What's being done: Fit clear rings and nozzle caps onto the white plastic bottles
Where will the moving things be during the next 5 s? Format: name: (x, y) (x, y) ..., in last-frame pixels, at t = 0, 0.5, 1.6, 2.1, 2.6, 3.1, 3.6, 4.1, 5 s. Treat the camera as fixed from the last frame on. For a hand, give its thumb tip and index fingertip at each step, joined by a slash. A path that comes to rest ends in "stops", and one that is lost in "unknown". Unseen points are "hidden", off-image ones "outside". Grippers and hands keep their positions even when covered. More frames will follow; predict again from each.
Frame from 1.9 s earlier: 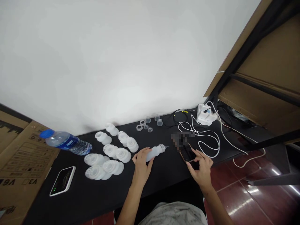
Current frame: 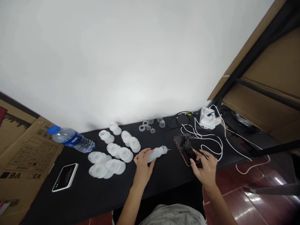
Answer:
white plastic bottle with nozzle: (157, 153) (157, 153) (157, 154) (156, 153) (156, 157) (155, 160) (159, 158) (158, 155) (160, 157)
left hand: (152, 158)/(154, 152) (152, 158)/(154, 152) (151, 158)/(154, 152) (153, 158)/(154, 151) (154, 160)/(153, 155) (152, 159)/(154, 157) (155, 160)/(156, 153) (155, 159)/(155, 150) (158, 161)/(158, 152)
right hand: (192, 157)/(194, 159) (187, 158)/(193, 160) (176, 155)/(171, 148) (168, 151)/(163, 148) (168, 149)/(167, 143) (166, 152)/(165, 151) (169, 150)/(165, 148) (170, 149)/(168, 155) (168, 152)/(165, 149)

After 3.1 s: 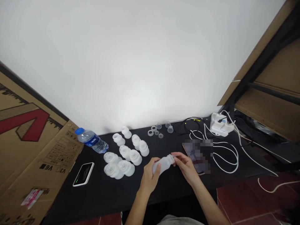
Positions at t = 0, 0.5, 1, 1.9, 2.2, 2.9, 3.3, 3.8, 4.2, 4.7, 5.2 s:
white plastic bottle with nozzle: (163, 164) (167, 162) (166, 160) (168, 162) (169, 162) (168, 163) (168, 164) (152, 167) (141, 166) stops
clear dome cap: (170, 129) (170, 129) (170, 129) (170, 129) (170, 129) (170, 129) (170, 129) (170, 129) (170, 129) (169, 130) (162, 148)
left hand: (160, 163)/(162, 162) (163, 165)/(164, 158) (163, 164)/(163, 155) (166, 166)/(166, 157) (166, 167)/(166, 158) (169, 169)/(167, 157) (169, 169)/(166, 157) (155, 189)/(157, 189) (157, 194)/(160, 194) (142, 181)/(135, 172) (147, 168)/(138, 160)
right hand: (174, 158)/(173, 156) (177, 155)/(173, 153) (178, 154)/(177, 161) (175, 157)/(173, 154) (175, 158)/(174, 156) (176, 158)/(173, 153) (170, 164)/(169, 153) (152, 171)/(153, 163) (142, 173)/(144, 162) (169, 130)/(167, 124) (160, 150)/(163, 143)

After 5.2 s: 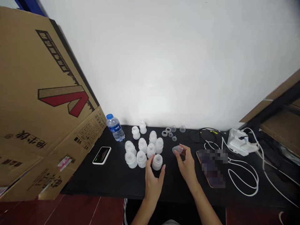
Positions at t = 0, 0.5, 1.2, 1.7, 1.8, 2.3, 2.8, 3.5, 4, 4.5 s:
clear dome cap: (177, 150) (163, 157) (162, 159) (162, 158) (160, 158) stops
clear plastic ring: (165, 133) (165, 133) (165, 133) (165, 133) (165, 133) (165, 133) (165, 133) (163, 128) (178, 159) (176, 152)
clear nozzle tip: (171, 134) (171, 134) (171, 134) (171, 134) (171, 134) (171, 134) hidden hidden (182, 164) (184, 161)
left hand: (162, 165)/(153, 155) (161, 168)/(158, 157) (159, 167)/(157, 156) (161, 167)/(159, 155) (161, 166)/(159, 155) (160, 166)/(158, 154) (165, 166)/(160, 155) (161, 162)/(157, 153) (176, 169)/(184, 162) (176, 161)/(179, 153)
right hand: (176, 151)/(179, 145) (164, 164)/(162, 153) (161, 164)/(162, 155) (164, 165)/(161, 155) (164, 165)/(160, 156) (167, 129)/(171, 132) (167, 136)/(167, 128) (167, 130)/(164, 131) (183, 166)/(178, 158) (184, 162)/(182, 157)

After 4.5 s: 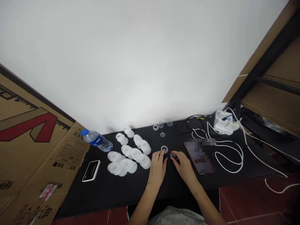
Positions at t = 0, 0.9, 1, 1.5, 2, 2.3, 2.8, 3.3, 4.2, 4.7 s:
clear plastic ring: (164, 149) (168, 155) (168, 155) (169, 157) (169, 157) (170, 158) (171, 157) stops
clear nozzle tip: (174, 156) (170, 158) (170, 158) (170, 159) (169, 158) (169, 160) (170, 159) (170, 159) (170, 158) (168, 157)
left hand: (164, 158)/(166, 149) (167, 161)/(167, 159) (167, 161)/(165, 155) (168, 162)/(169, 155) (165, 162)/(169, 159) (167, 163)/(170, 162) (165, 162)/(169, 162) (166, 163)/(170, 162) (168, 163)/(171, 159) (166, 162)/(169, 156)

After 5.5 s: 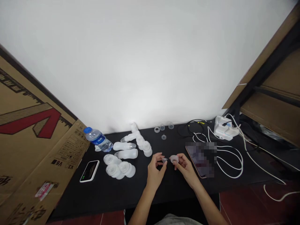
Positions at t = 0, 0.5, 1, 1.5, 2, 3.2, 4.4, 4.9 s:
clear plastic ring: (174, 159) (170, 165) (167, 161) (169, 162) (168, 162) (168, 162) (162, 159) (162, 162)
left hand: (165, 161)/(163, 156) (165, 158)/(165, 165) (168, 161)/(168, 163) (171, 165)/(167, 164) (170, 164)/(166, 158) (169, 163)/(166, 156) (161, 160)/(166, 161) (165, 165)/(166, 163)
right hand: (175, 161)/(175, 159) (171, 167)/(167, 158) (173, 165)/(172, 156) (173, 163)/(171, 164) (173, 164)/(172, 164) (172, 163)/(171, 163) (168, 159)/(166, 159) (140, 125)/(133, 122)

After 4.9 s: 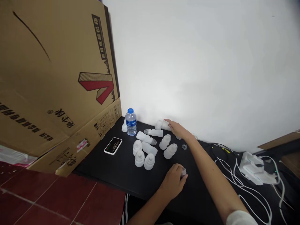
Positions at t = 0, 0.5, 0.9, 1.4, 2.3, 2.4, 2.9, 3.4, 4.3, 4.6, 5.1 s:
white plastic bottle: (164, 125) (170, 126) (194, 156) (184, 158) (179, 169) (179, 169) (181, 172) (180, 170) (181, 172) stops
clear plastic ring: (183, 171) (183, 169) (186, 172) (191, 173) (193, 173) (193, 174) (193, 178) (192, 175) (193, 177) (195, 178) (196, 176)
clear nozzle tip: (185, 173) (185, 172) (188, 175) (192, 175) (196, 175) (196, 175) (196, 179) (196, 177) (197, 178) (198, 179) (199, 177)
left hand: (186, 176)/(187, 174) (183, 173)/(184, 174) (187, 175)/(187, 176) (185, 177)/(190, 174) (178, 170)/(186, 165) (178, 171)/(186, 166) (177, 172)/(188, 168) (177, 171)/(187, 167) (179, 173)/(188, 169) (181, 174)/(190, 170) (182, 174)/(190, 167)
right hand: (170, 125)/(164, 120) (173, 125)/(173, 128) (199, 170)/(196, 163) (191, 177)/(191, 167) (195, 178)/(195, 169) (195, 179)/(194, 169) (198, 174)/(192, 178) (201, 174)/(193, 178) (195, 178)/(191, 173) (196, 178)/(193, 174) (201, 177)/(195, 171)

